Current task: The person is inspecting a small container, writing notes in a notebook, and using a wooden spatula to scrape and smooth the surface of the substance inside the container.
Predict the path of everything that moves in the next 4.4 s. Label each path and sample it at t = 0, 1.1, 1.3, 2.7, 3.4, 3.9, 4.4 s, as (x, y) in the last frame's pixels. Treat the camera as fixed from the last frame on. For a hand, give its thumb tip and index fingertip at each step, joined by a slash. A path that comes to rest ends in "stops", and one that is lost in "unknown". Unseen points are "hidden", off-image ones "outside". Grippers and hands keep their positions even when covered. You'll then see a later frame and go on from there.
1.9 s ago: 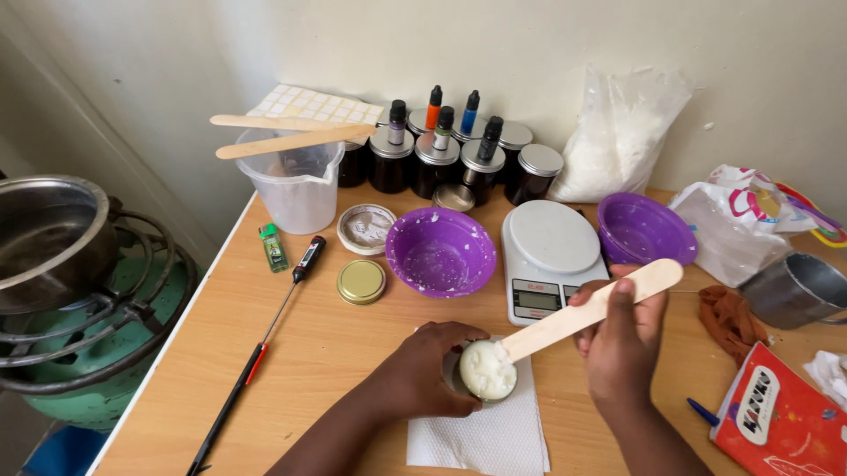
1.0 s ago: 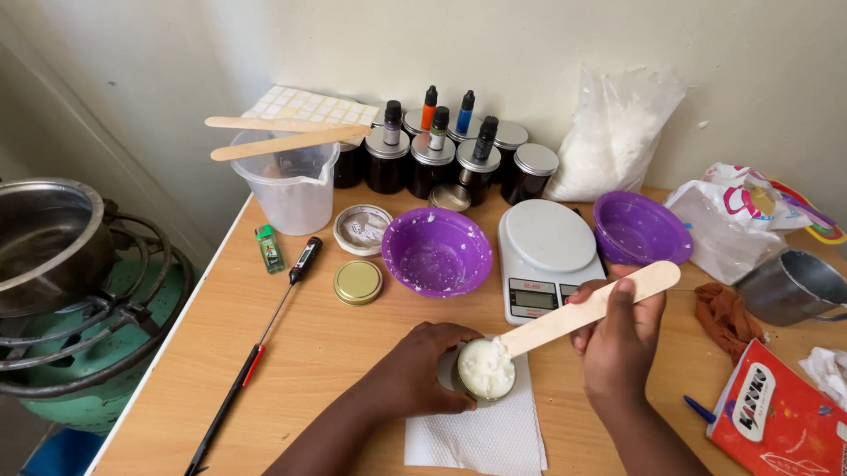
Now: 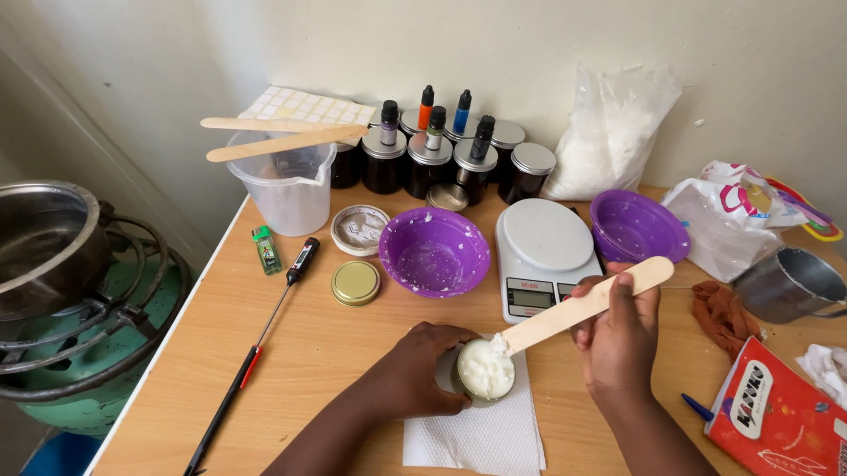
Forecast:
small round tin of white wax: (483, 369) (428, 238) (432, 224) (430, 217) (435, 217) (424, 224) (433, 222)
wooden spatula with waxy flat tip: (586, 305) (578, 248) (554, 244) (499, 293) (510, 292) (531, 266) (527, 265)
left hand: (464, 408)/(478, 340) (426, 272)/(421, 212) (419, 256)/(423, 201) (422, 234)/(432, 194) (423, 234)/(442, 205) (419, 246)/(424, 200) (424, 249)/(430, 203)
right hand: (625, 275)/(610, 272) (642, 252)/(612, 239) (608, 248)/(576, 243) (498, 310)/(499, 304) (503, 309)/(501, 297) (553, 282)/(543, 272) (564, 269)/(553, 271)

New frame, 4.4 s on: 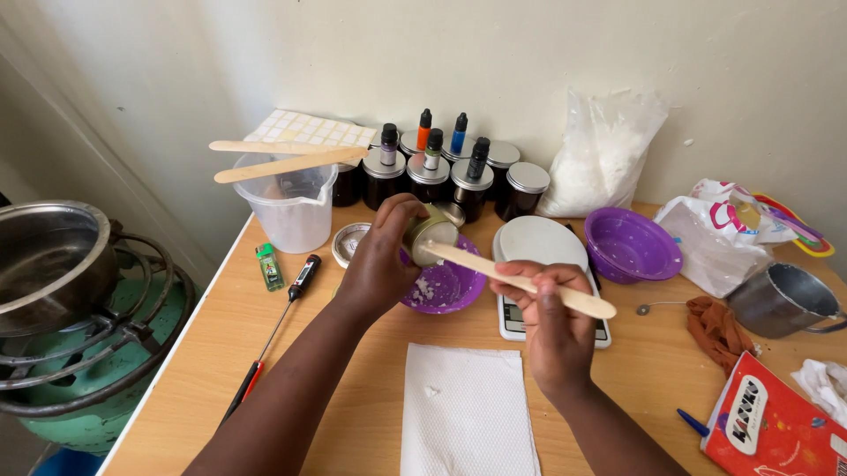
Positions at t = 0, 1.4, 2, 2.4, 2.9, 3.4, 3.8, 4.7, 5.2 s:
small round tin of white wax: (430, 238) (428, 287) (487, 402) (487, 402) (487, 402) (487, 402) (487, 402) (481, 381) (482, 382)
wooden spatula with waxy flat tip: (519, 279) (560, 303) (575, 316) (553, 328) (555, 327) (554, 328) (565, 331) (568, 324) (578, 324)
left hand: (421, 265)/(427, 220) (452, 325)/(411, 284) (446, 424)/(453, 374) (429, 392)/(442, 385) (421, 268)/(425, 241) (415, 256)/(423, 234) (482, 472)/(486, 331) (483, 431)/(475, 352) (484, 431)/(475, 353)
right hand: (554, 283)/(544, 285) (609, 292)/(589, 290) (621, 299)/(600, 297) (598, 305)/(578, 304) (602, 303)/(581, 302) (602, 302)/(581, 303) (611, 297)/(590, 300) (603, 293)/(595, 292) (613, 294)/(604, 292)

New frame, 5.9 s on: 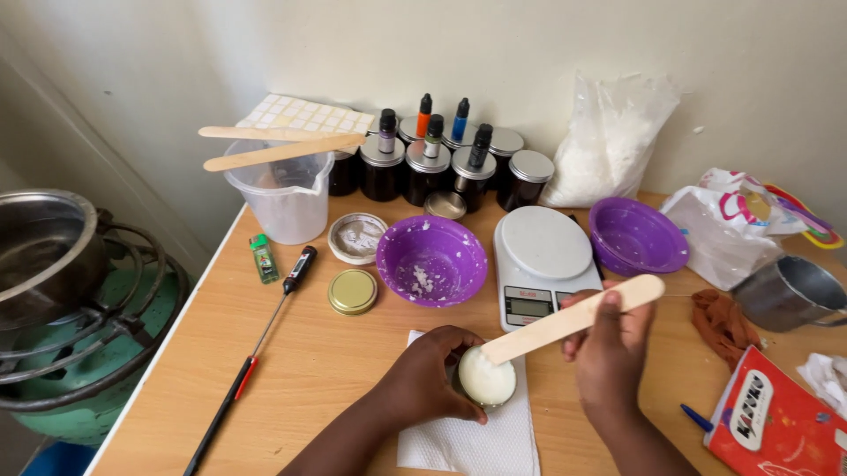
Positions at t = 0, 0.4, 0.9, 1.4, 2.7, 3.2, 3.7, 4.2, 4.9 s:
wooden spatula with waxy flat tip: (573, 320) (560, 320) (565, 320) (570, 319) (561, 325) (586, 315) (599, 313) (565, 327) (591, 318)
left hand: (484, 427)/(482, 349) (477, 420)/(489, 343) (486, 422)/(488, 352) (484, 422)/(491, 350) (484, 424)/(487, 351) (483, 423)/(487, 351) (484, 423)/(487, 350) (485, 426)/(487, 354) (488, 434)/(476, 325)
right hand: (615, 295)/(607, 292) (590, 286)/(580, 291) (603, 293)/(592, 292) (606, 289)/(594, 290) (591, 291)/(583, 294) (619, 286)/(607, 286) (632, 283)/(622, 282) (600, 291)/(589, 293) (633, 285)/(621, 287)

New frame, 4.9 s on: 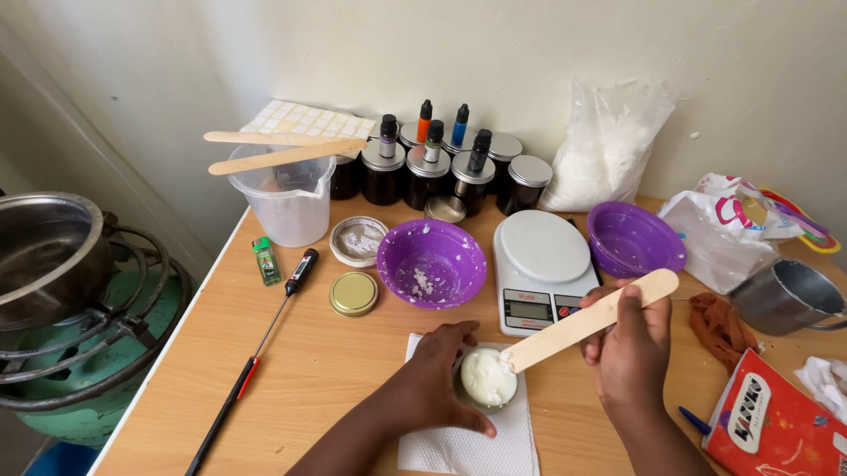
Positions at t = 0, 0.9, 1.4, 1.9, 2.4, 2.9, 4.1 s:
wooden spatula with waxy flat tip: (590, 320) (572, 325) (595, 317) (594, 319) (585, 319) (592, 317) (559, 329)
left hand: (489, 434)/(477, 327) (482, 419)/(486, 355) (481, 417)/(486, 350) (482, 419)/(489, 352) (484, 422)/(486, 352) (487, 425)/(489, 352) (492, 427)/(486, 352)
right hand: (632, 288)/(620, 289) (606, 294)/(597, 297) (627, 287)/(619, 287) (629, 290)/(619, 290) (622, 290)/(611, 290) (634, 293)/(617, 287) (598, 294)/(586, 299)

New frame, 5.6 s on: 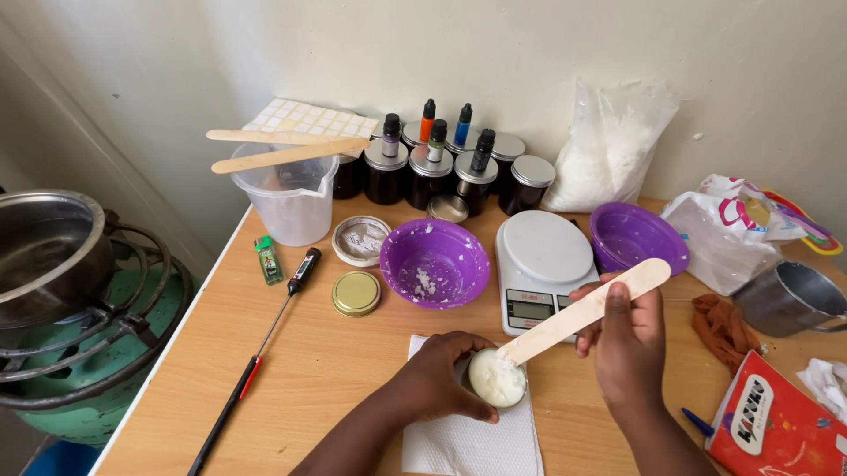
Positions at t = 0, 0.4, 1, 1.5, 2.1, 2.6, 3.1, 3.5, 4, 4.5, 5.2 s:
small round tin of white wax: (495, 378) (495, 379) (496, 379) (497, 361) (438, 239) (436, 237) (447, 236) (450, 235) (456, 230) (459, 233) (446, 221)
wooden spatula with waxy flat tip: (585, 313) (554, 321) (572, 318) (599, 303) (524, 301) (525, 292) (514, 306) (523, 305) (533, 307) (533, 313) (550, 297)
left hand: (494, 426)/(496, 355) (495, 427)/(497, 357) (494, 425)/(495, 354) (499, 403)/(489, 331) (423, 260)/(443, 214) (434, 261)/(440, 209) (427, 262)/(451, 214) (424, 259)/(455, 213) (437, 249)/(466, 222) (437, 255)/(471, 218) (430, 249)/(462, 214)
right hand: (619, 285)/(604, 285) (585, 292)/(573, 295) (608, 292)/(592, 293) (643, 283)/(624, 280) (544, 324)/(536, 312) (537, 320)/(527, 305) (526, 330)/(519, 322) (523, 329)/(518, 322) (550, 320)/(540, 317) (548, 336)/(548, 325) (568, 310)/(568, 303)

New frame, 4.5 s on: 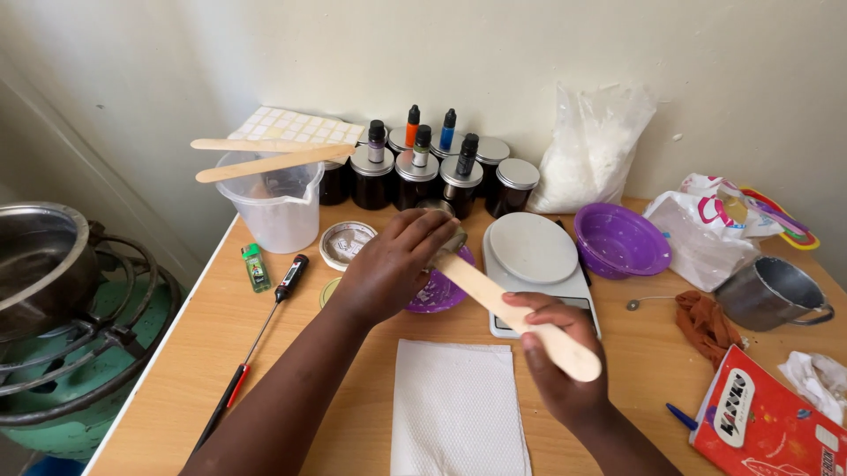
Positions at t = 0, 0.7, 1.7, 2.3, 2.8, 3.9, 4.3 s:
small round tin of white wax: (445, 237) (432, 226) (426, 241) (467, 366) (462, 384) stops
wooden spatula with waxy flat tip: (516, 315) (534, 299) (506, 319) (510, 287) (506, 297) (427, 309) (427, 309)
wooden spatula with rounded ends: (275, 163) (275, 163) (275, 163) (275, 163) (275, 163) (284, 160) (313, 128)
left hand: (423, 260)/(455, 222) (416, 253)/(447, 218) (404, 260)/(429, 223) (466, 395)/(454, 333) (467, 419)/(457, 333) (243, 172)/(256, 152) (285, 169)/(284, 174)
right hand: (531, 336)/(531, 326) (551, 310)/(551, 304) (522, 327)/(519, 316) (563, 286)/(530, 279) (540, 304)/(524, 280) (491, 334)/(481, 318) (495, 333)/(485, 318)

